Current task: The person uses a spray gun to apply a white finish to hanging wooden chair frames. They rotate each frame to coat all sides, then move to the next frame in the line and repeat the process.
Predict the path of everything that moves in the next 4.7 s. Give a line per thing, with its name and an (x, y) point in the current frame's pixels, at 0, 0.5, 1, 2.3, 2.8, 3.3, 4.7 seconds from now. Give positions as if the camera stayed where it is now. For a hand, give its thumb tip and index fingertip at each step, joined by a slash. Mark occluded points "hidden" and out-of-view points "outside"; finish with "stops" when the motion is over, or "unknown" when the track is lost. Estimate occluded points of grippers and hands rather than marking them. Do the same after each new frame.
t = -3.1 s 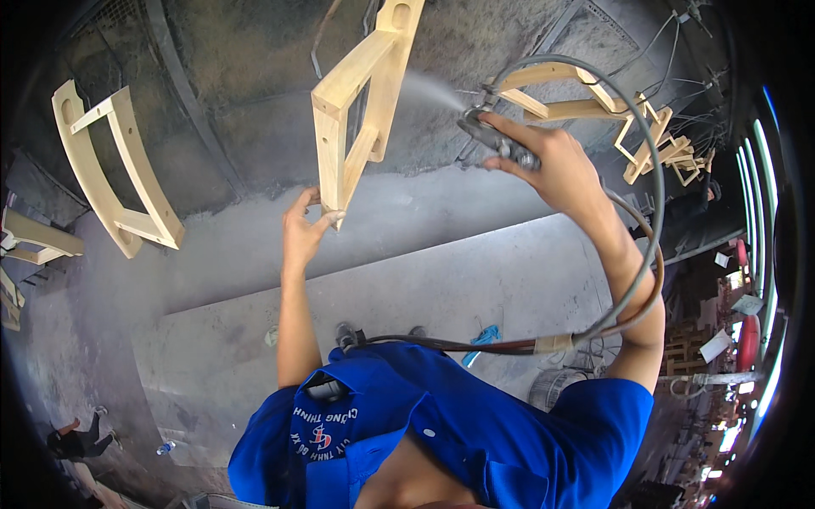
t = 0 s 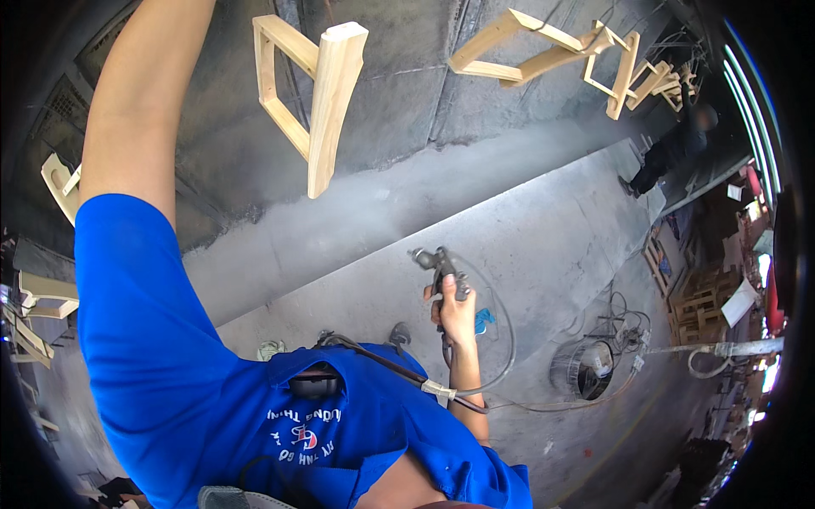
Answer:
spray gun with hose: (442, 270) (458, 273) (487, 240) (380, 441) (283, 374) (33, 185) (240, 253)
wooden chair frame: hidden hidden (318, 97) (354, 88) stops
wooden chair frame: (61, 185) (61, 185) (61, 185) (140, 293) (132, 251) (121, 198) hidden
right hand: (454, 269)/(437, 274) (467, 272)/(450, 282) (502, 261)/(476, 252) (378, 475)/(381, 423) (283, 405)/(299, 372) (23, 193)/(47, 184) (240, 257)/(248, 272)

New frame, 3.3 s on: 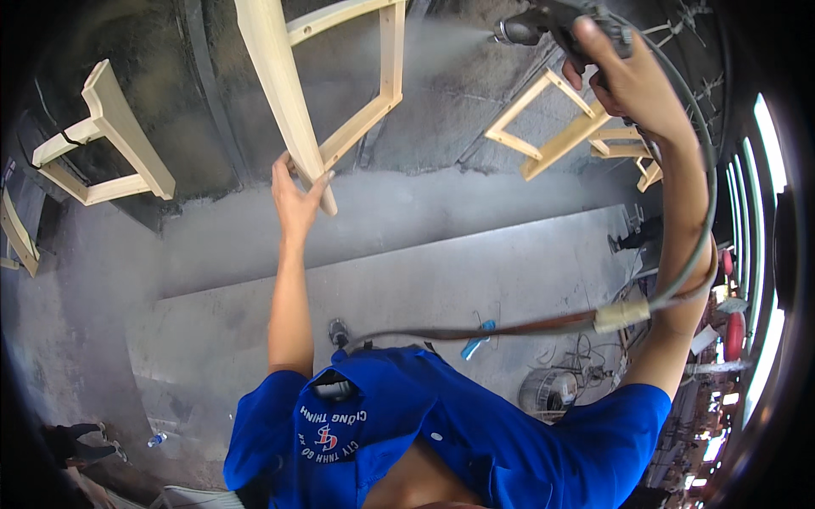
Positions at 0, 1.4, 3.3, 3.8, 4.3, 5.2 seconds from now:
spray gun with hose: (560, 25) (505, 207) (507, 240) (440, 227) (522, 143) (525, 261)
wooden chair frame: (325, 83) hidden (378, 75) (397, 80) (383, 75) (400, 80)
right hand: (564, 16)/(567, 53) (523, 210)/(491, 224) (514, 257)/(494, 235) (437, 227)/(436, 219) (509, 144)/(502, 158) (495, 287)/(528, 241)

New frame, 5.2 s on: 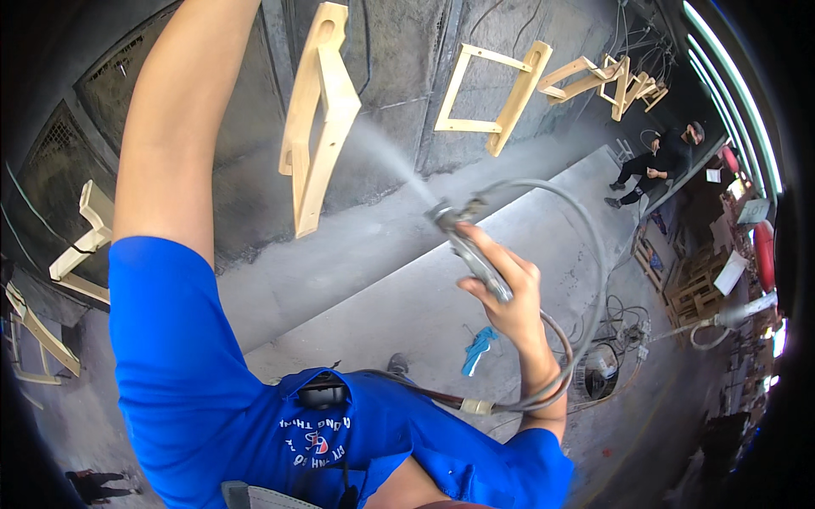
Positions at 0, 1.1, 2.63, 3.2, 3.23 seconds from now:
spray gun with hose: (469, 248) (289, 366) (198, 365) (38, 243) (37, 239)
wooden chair frame: (318, 121) (333, 150) stops
wooden chair frame: (84, 244) (109, 290) (121, 310) (109, 266) (110, 265)
right hand: (447, 285)/(464, 228) (285, 404)/(298, 353) (199, 388)/(215, 371) (29, 257)/(59, 253) (26, 249)/(56, 243)

